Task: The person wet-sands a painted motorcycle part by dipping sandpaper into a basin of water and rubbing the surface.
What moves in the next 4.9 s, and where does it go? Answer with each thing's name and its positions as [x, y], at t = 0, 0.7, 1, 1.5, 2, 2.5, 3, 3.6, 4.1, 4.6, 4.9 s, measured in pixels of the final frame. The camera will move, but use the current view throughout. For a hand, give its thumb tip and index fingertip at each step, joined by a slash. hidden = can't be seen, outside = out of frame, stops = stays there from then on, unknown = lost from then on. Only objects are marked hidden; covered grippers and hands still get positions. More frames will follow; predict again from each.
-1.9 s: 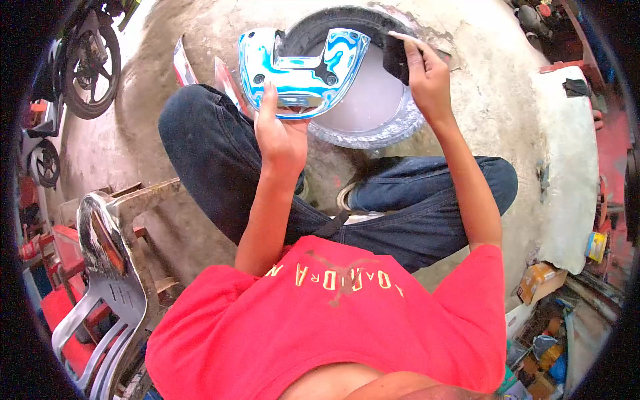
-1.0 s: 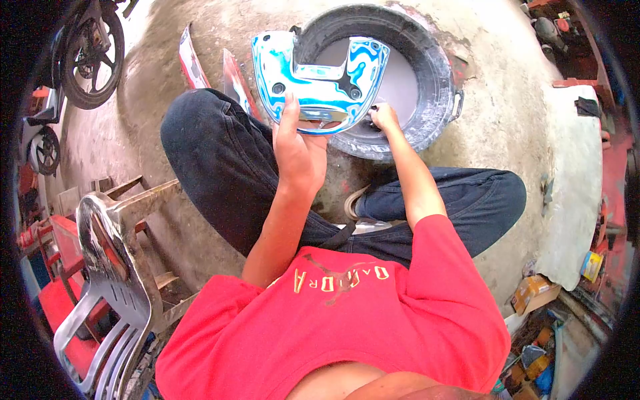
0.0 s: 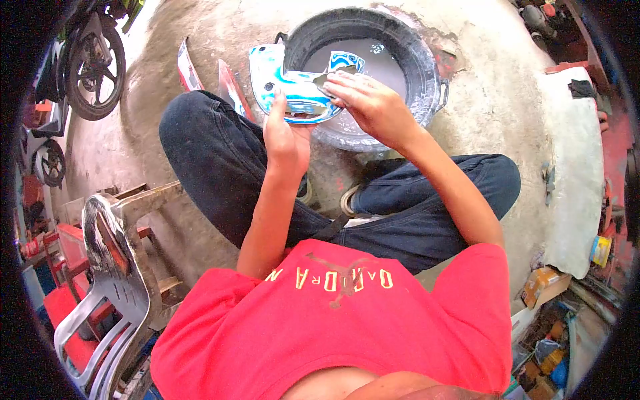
blue and white U-shaped motorcycle part: [302, 91] [306, 89] [306, 89] [303, 89] [303, 90] [301, 91] [302, 90] [306, 91] [307, 91] [320, 93] [322, 93]
dark sandpaper piece: [335, 80] [342, 76] [343, 75] [341, 83] [347, 79] [347, 80] [346, 78] [362, 70] [343, 88] [396, 69] [387, 52]
left hand: [276, 90]/[294, 78] [278, 89]/[289, 77] [281, 90]/[289, 77] [274, 91]/[289, 79] [275, 90]/[290, 80] [274, 92]/[288, 82] [274, 92]/[288, 81] [276, 91]/[293, 79] [278, 90]/[293, 79] [295, 90]/[308, 80] [298, 92]/[311, 81]
right hand: [341, 100]/[330, 84] [351, 100]/[336, 84] [352, 95]/[336, 80] [355, 103]/[338, 89] [360, 99]/[346, 83] [359, 98]/[344, 81] [357, 99]/[345, 79] [369, 86]/[356, 68] [357, 104]/[335, 89] [399, 52]/[395, 47] [392, 61]/[395, 55]

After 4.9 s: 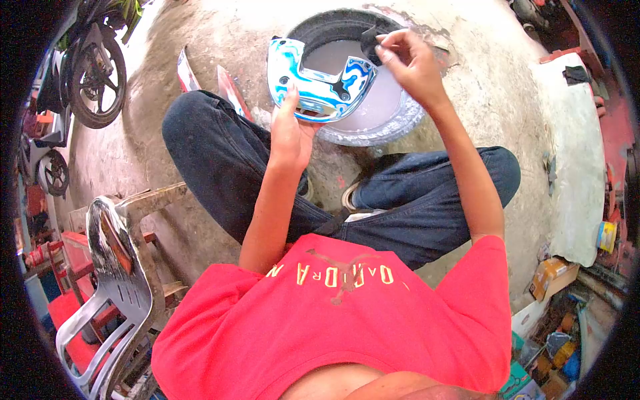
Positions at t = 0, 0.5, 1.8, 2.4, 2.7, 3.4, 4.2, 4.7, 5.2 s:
blue and white U-shaped motorcycle part: [315, 87] [305, 84] [301, 88] [302, 86] [303, 85] [303, 84] [315, 86] [308, 83] [310, 87]
dark sandpaper piece: [374, 44] [344, 59] [336, 85] [385, 55] [385, 58] [340, 68] [354, 59] [327, 86] [358, 61]
left hand: [292, 86]/[305, 76] [276, 83]/[293, 73] [280, 86]/[292, 79] [277, 85]/[295, 79] [277, 84]/[295, 79] [275, 84]/[292, 76] [285, 83]/[302, 74] [281, 85]/[302, 76] [277, 86]/[295, 75]
right hand: [380, 52]/[382, 47] [350, 85]/[338, 67] [345, 98]/[331, 87] [387, 41]/[386, 34] [380, 58]/[382, 38] [357, 79]/[340, 62] [356, 75]/[342, 56] [333, 111]/[314, 94] [359, 76]/[350, 55]

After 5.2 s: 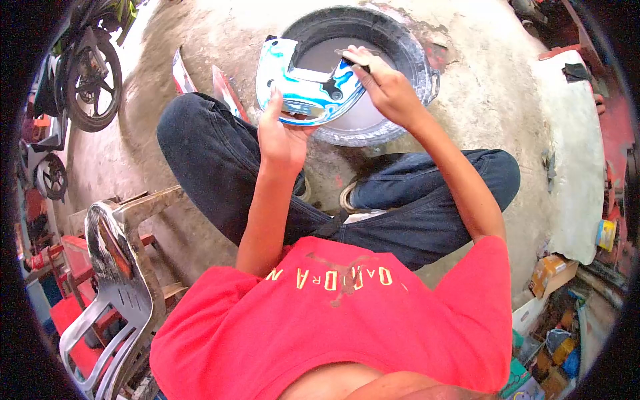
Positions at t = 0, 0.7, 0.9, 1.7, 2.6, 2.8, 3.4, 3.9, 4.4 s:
dark sandpaper piece: [354, 61] [350, 57] [323, 97] [332, 78] [359, 48] [336, 70] [336, 75] [320, 92] [362, 51]
right hand: [355, 77]/[345, 55] [351, 71]/[344, 56] [328, 122]/[307, 105] [340, 103]/[321, 80] [360, 70]/[348, 49] [345, 100]/[325, 78] [342, 100]/[323, 78] [329, 119]/[307, 100] [359, 71]/[349, 50]

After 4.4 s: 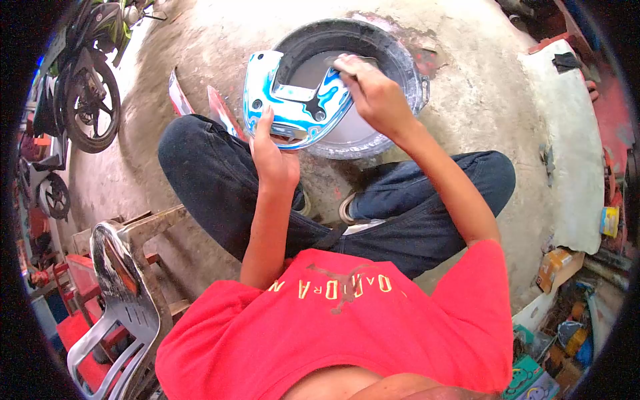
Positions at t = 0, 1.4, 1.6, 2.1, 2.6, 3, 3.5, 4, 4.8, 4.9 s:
dark sandpaper piece: [347, 66] [310, 100] [351, 61] [308, 121] [333, 76] [338, 72] [323, 101] [321, 91] [335, 74] [319, 96]
right hand: [345, 86]/[334, 67] [317, 124]/[297, 103] [350, 81]/[343, 60] [321, 135]/[300, 117] [334, 97]/[323, 79] [340, 91]/[329, 71] [324, 125]/[309, 105] [328, 114]/[310, 93] [341, 92]/[328, 75] [329, 114]/[314, 97]

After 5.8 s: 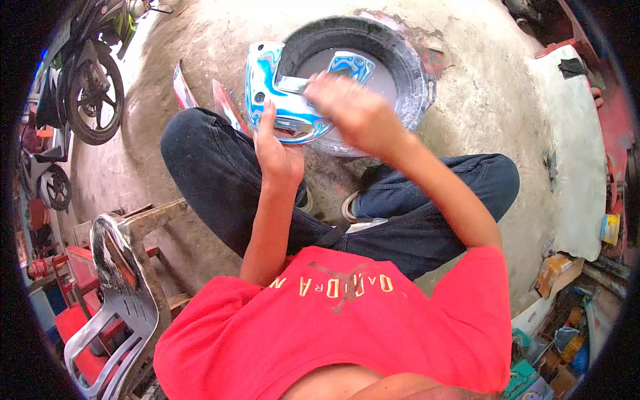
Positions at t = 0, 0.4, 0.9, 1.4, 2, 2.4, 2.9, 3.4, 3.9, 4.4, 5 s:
dark sandpaper piece: [327, 84] [335, 74] [343, 73] [312, 115] [352, 67] [338, 80] [318, 108] [353, 60] [325, 91] [319, 103] [343, 79]
left hand: [266, 100]/[276, 87] [268, 102]/[277, 88] [269, 99]/[276, 84] [266, 113]/[278, 98] [270, 99]/[277, 85] [272, 102]/[278, 86] [267, 104]/[277, 91] [269, 102]/[275, 87] [263, 104]/[269, 90] [261, 103]/[266, 91] [267, 101]/[273, 88]
right hand: [328, 112]/[312, 90] [335, 99]/[321, 79] [339, 99]/[328, 77] [316, 150]/[295, 131] [350, 92]/[340, 67] [338, 105]/[324, 82] [323, 141]/[296, 126] [348, 87]/[335, 65] [328, 116]/[315, 93] [326, 127]/[307, 107] [341, 101]/[331, 80]

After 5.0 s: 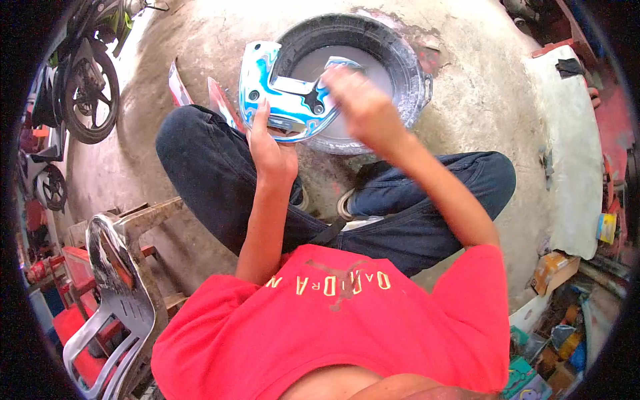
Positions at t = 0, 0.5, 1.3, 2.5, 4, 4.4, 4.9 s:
dark sandpaper piece: [340, 76] [308, 105] [330, 76] [380, 87] [320, 85] [340, 68] [331, 89]
left hand: [262, 98]/[269, 86] [271, 103]/[272, 85] [259, 99]/[265, 87] [262, 101]/[271, 93] [268, 101]/[271, 90] [274, 99]/[281, 89] [277, 100]/[281, 92]
right hand: [338, 99]/[328, 77] [317, 135]/[297, 115] [330, 101]/[317, 79] [374, 84]/[379, 92] [327, 102]/[311, 85] [339, 83]/[329, 66] [328, 105]/[320, 90]

